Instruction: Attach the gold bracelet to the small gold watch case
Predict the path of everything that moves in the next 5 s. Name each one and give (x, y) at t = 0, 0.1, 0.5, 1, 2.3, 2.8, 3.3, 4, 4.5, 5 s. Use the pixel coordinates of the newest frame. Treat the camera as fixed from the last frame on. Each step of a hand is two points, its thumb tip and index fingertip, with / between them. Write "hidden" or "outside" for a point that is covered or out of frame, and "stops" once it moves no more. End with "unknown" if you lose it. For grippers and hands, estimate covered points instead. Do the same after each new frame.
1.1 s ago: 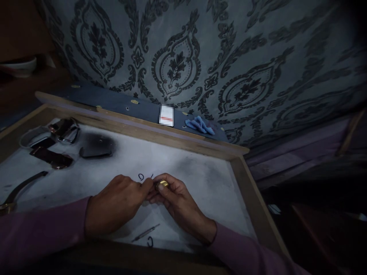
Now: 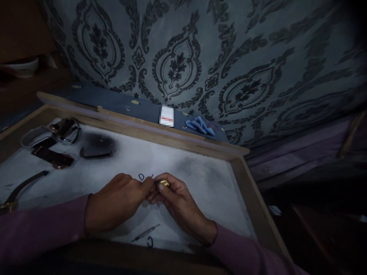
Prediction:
left hand: (135, 191)/(147, 192) (136, 191)/(148, 191) (138, 192)/(148, 192) (145, 184)/(144, 194) (143, 186)/(142, 193) (144, 186)/(143, 194) (145, 186)/(144, 194) (147, 187)/(143, 197) (141, 189)/(143, 195) (147, 190)/(145, 200)
right hand: (158, 183)/(153, 182) (158, 183)/(153, 182) (158, 183)/(152, 183) (158, 182)/(153, 185) (158, 183)/(153, 183) (157, 184)/(154, 185) (157, 184)/(154, 185) (158, 185)/(154, 187) (158, 186)/(152, 191) (157, 189)/(152, 193)

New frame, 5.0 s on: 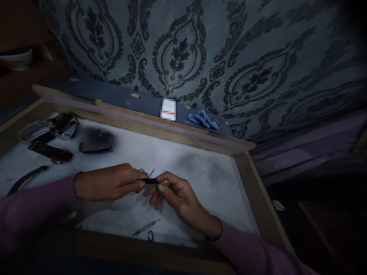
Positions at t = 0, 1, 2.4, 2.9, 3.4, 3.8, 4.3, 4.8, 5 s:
small gold watch case: (165, 183) (169, 181) (170, 186) (165, 184) (165, 183) (163, 184) (170, 178) (173, 178) (175, 178)
flat black metal blade tool: (149, 181) (152, 166) (135, 167) stops
thin silver spring bar tool: (146, 227) (146, 227) (146, 227) (146, 227) (146, 227) (146, 227) (146, 227) (151, 206) (153, 197)
left hand: (147, 185)/(145, 195) (158, 174)/(154, 183) (175, 193)/(172, 194) (168, 186)/(163, 188) (166, 182)/(159, 184) (164, 181)/(158, 185) (147, 199)/(146, 202) (141, 222)/(142, 228) (139, 213)/(144, 217)
right hand: (157, 185)/(152, 188) (165, 181)/(161, 158) unknown

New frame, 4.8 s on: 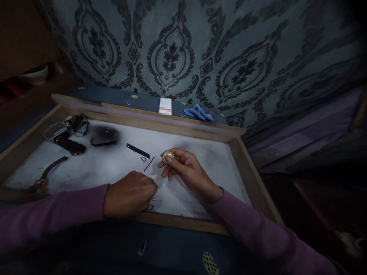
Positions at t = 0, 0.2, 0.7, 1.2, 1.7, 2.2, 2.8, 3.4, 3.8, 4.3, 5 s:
thin silver spring bar tool: (151, 179) (153, 171) (157, 152) (155, 153) (154, 153) (154, 154) (155, 156) (155, 158) (154, 157) stops
left hand: (146, 196)/(146, 201) (144, 189)/(148, 192) (152, 148)/(155, 155) (154, 151)/(155, 159) (153, 152)/(152, 162) (153, 154)/(151, 163) (152, 155)/(151, 164) (151, 159)/(152, 168) (152, 159)/(152, 167) (152, 157)/(150, 166) (150, 158)/(146, 168)
right hand: (164, 158)/(163, 160) (166, 154)/(164, 158) (165, 152)/(160, 152) (162, 156)/(157, 157) (161, 157)/(156, 158) (160, 158)/(155, 161) (159, 159)/(154, 161) (159, 161)/(154, 165) (160, 160)/(155, 164) (158, 161)/(153, 163) (157, 162)/(152, 163)

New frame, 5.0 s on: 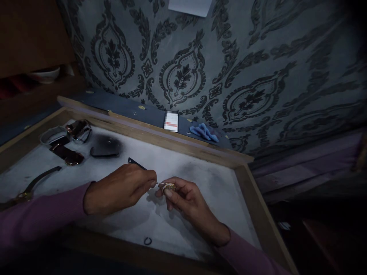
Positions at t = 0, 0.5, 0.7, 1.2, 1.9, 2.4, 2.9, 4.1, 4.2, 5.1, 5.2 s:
left hand: (155, 182)/(149, 193) (156, 183)/(150, 194) (156, 183)/(149, 194) (156, 183)/(150, 195) (156, 184)/(149, 196) (155, 187)/(149, 200) stops
right hand: (163, 189)/(157, 188) (163, 189)/(157, 189) (163, 190)/(157, 189) (163, 191)/(157, 190) (162, 192)/(160, 193) (162, 194)/(159, 195) stops

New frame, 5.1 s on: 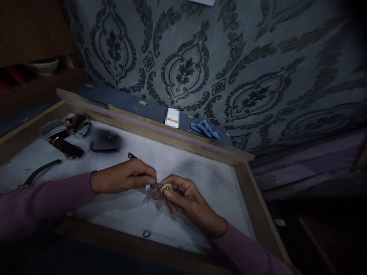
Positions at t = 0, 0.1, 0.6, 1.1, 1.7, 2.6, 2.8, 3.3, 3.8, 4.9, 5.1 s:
small gold watch case: (166, 188) (167, 187) (168, 187) (167, 186) (170, 183) (172, 181) (170, 182) (169, 183) (169, 182) (166, 184) (169, 181)
thin silver spring bar tool: (157, 183) (157, 183) (158, 182) (158, 181) (158, 174) (157, 179) (149, 176) (150, 194) (144, 207) (144, 228) (144, 228)
left hand: (159, 183)/(148, 193) (159, 182)/(149, 193) (160, 181)/(151, 192) (159, 181)/(150, 192) (158, 177)/(154, 187) (161, 179)/(160, 179) (161, 179)/(164, 183) (161, 177)/(157, 187) (163, 177)/(160, 185) (159, 178)/(161, 185) (155, 172)/(159, 178)
right hand: (163, 190)/(156, 190) (163, 189)/(157, 189) (165, 188)/(159, 189) (164, 187)/(158, 189) (168, 182)/(163, 185) (170, 180)/(166, 182) (168, 180)/(166, 184) (166, 180)/(165, 186) (166, 180)/(164, 186) (164, 181)/(162, 184) (167, 179)/(165, 180)

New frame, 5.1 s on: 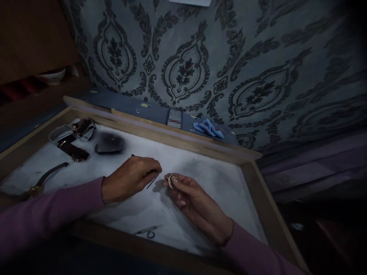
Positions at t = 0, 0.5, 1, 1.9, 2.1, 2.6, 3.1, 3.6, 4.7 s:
left hand: (157, 173)/(162, 179) (165, 189)/(167, 190) (165, 183)/(165, 183) (165, 182)/(160, 177) (164, 184)/(161, 179) (165, 185)/(163, 191) (168, 188)/(163, 189) (164, 179)/(161, 183) (170, 182)/(161, 184)
right hand: (168, 179)/(167, 181) (164, 184)/(160, 184) (167, 179)/(163, 176) (163, 182)/(164, 187) (161, 184)/(164, 188) (163, 183)/(165, 187) (162, 182)/(166, 186) (173, 179)/(165, 168) (166, 177)/(166, 183)

